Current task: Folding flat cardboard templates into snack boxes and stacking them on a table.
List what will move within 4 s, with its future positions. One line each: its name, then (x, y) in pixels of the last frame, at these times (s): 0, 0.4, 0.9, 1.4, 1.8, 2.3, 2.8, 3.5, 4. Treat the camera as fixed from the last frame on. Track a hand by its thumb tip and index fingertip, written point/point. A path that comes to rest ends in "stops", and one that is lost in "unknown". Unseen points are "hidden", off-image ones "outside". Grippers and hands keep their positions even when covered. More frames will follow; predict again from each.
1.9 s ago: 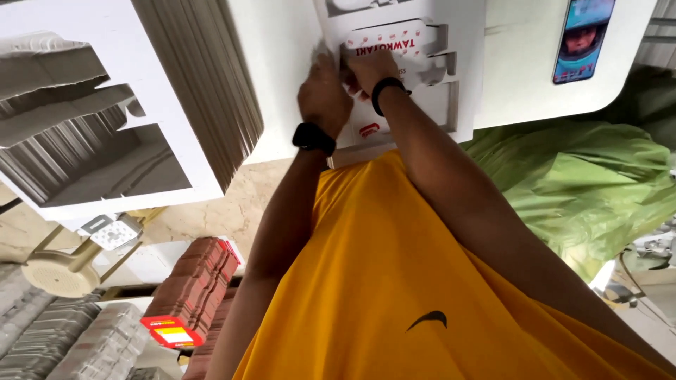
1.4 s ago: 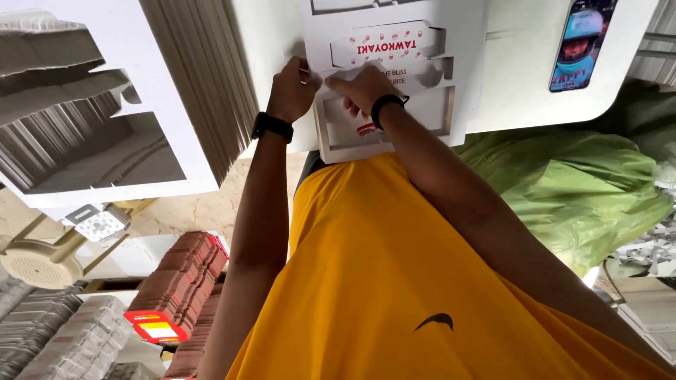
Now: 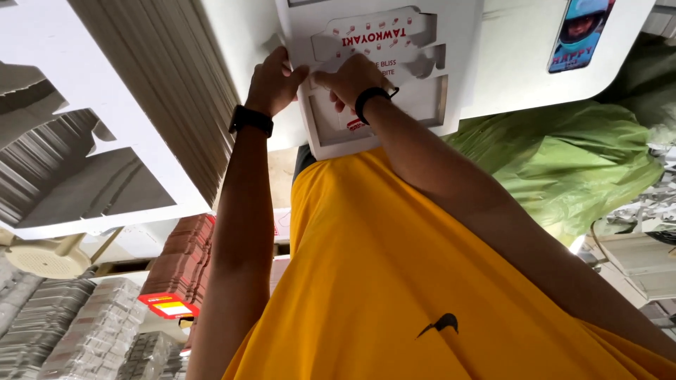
left hand: (306, 67)/(296, 66) (305, 72)/(293, 78) (309, 64)/(297, 63) (309, 69)/(295, 66) (312, 70)/(300, 71) (316, 85)/(296, 83) (311, 98)/(297, 84) (331, 99)/(301, 85) (312, 97)/(292, 81)
right hand: (317, 76)/(334, 104) (320, 76)/(335, 101) (312, 71)/(335, 100) (322, 72)/(333, 96) (325, 75)/(335, 95) (318, 72)/(336, 94) (325, 75)/(336, 88) (323, 70)/(335, 88) (338, 88)/(347, 110)

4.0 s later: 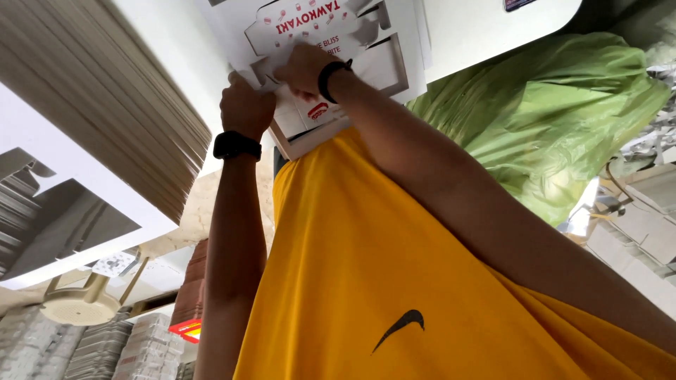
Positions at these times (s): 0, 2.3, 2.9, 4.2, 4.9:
white die-cut cardboard offcut frames: (312, 32) (372, 109) (552, 139) outside outside
left hand: (266, 95)/(244, 84) (281, 191)/(278, 209) (353, 146)/(297, 167) outside outside
right hand: (282, 78)/(297, 99) outside (620, 155)/(630, 197) outside outside

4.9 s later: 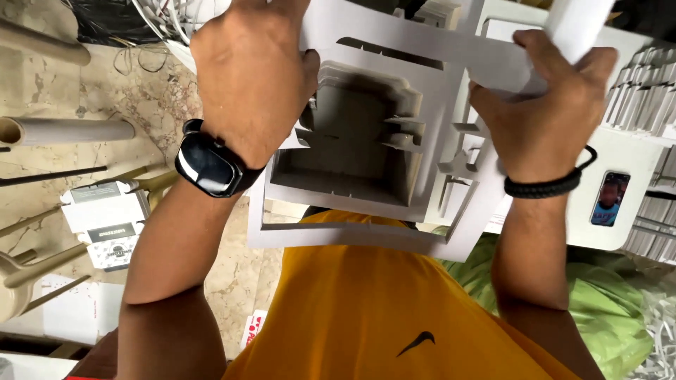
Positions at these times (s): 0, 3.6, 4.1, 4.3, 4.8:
white die-cut cardboard offcut frames: (396, 95) hidden (367, 80) stops

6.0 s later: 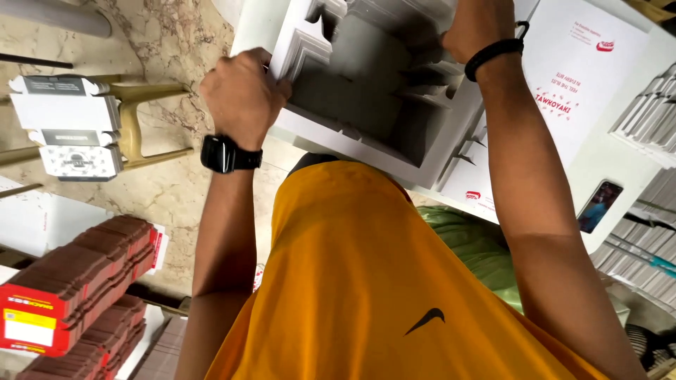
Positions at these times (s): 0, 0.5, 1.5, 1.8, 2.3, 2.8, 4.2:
white die-cut cardboard offcut frames: (386, 47) (431, 27) (537, 71) stops
bunch of white TAWKOYAKI box templates: (481, 169) (481, 169) (487, 172) (465, 161) (486, 173) (477, 183) outside
left hand: (286, 79)/(266, 75) (282, 87)/(258, 91) (481, 191)/(483, 168) (449, 181)/(437, 164) (528, 188)/(506, 175) (480, 190)/(462, 176) outside
right hand: (432, 31)/(447, 9) (513, 53)/(538, 33) (531, 215)/(525, 211) (514, 207)/(512, 198) (539, 204)/(525, 196) (554, 204)/(568, 191) outside

